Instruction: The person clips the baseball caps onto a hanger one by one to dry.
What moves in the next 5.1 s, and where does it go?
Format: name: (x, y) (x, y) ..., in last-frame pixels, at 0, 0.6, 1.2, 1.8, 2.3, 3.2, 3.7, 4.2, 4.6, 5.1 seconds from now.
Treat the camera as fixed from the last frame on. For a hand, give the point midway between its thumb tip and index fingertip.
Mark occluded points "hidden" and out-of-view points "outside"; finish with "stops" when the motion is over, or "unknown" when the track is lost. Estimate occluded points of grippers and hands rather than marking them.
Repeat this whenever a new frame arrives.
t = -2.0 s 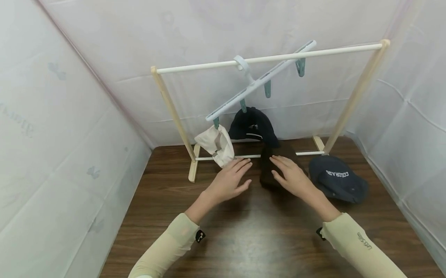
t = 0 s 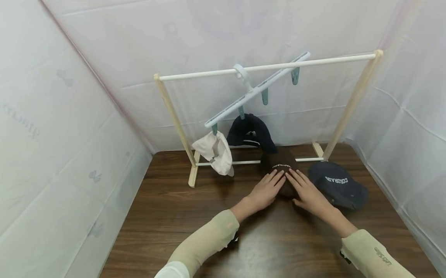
brown baseball cap: (279, 164) (284, 162) (281, 163) (285, 162) (282, 164) (288, 164) (289, 167) (292, 167) (292, 170) (295, 165)
left hand: (276, 188) (282, 184) (276, 185) (280, 182) (275, 181) (277, 169) (276, 167) (278, 164) (277, 164) (280, 158)
right hand: (286, 187) (291, 183) (287, 185) (293, 183) (292, 181) (296, 166) (295, 164) (297, 159) (295, 158) (299, 152)

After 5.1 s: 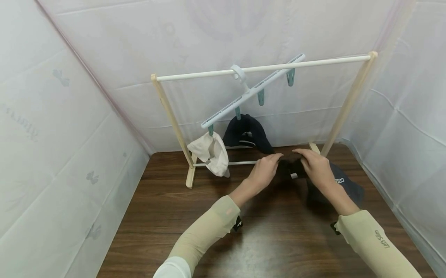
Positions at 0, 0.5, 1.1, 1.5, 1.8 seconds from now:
brown baseball cap: (290, 166) (291, 162) (293, 154) (294, 148) (294, 144)
left hand: (276, 158) (275, 153) (276, 143) (277, 136) (278, 131)
right hand: (294, 153) (295, 148) (296, 139) (297, 131) (296, 129)

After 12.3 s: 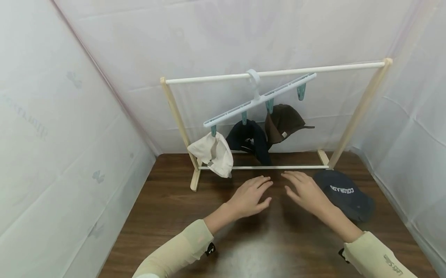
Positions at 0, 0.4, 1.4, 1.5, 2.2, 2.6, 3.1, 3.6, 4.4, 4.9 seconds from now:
gray-blue Colorado baseball cap: (344, 195) (344, 195) (344, 195) (344, 195) (344, 195) (344, 195) (344, 195) (351, 188) (347, 186) (348, 184)
left hand: (267, 191) (265, 191) (281, 197) (284, 198) (308, 205) (318, 205) (330, 210) (333, 206) (336, 203) (331, 197)
right hand: (278, 181) (281, 183) (314, 186) (316, 187) (333, 192) (340, 193) (343, 203) (344, 200) (345, 205) (349, 201)

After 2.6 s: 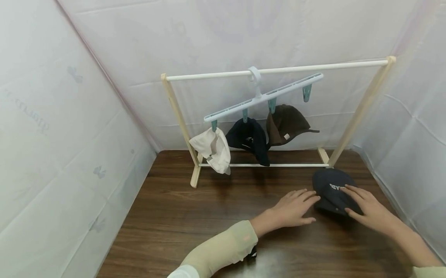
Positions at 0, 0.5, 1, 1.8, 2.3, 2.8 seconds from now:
left hand: (314, 210) (326, 216) (331, 213) (334, 209) (330, 203) (331, 199)
right hand: (338, 200) (341, 210) (342, 206) (344, 212) (348, 209) (351, 206)

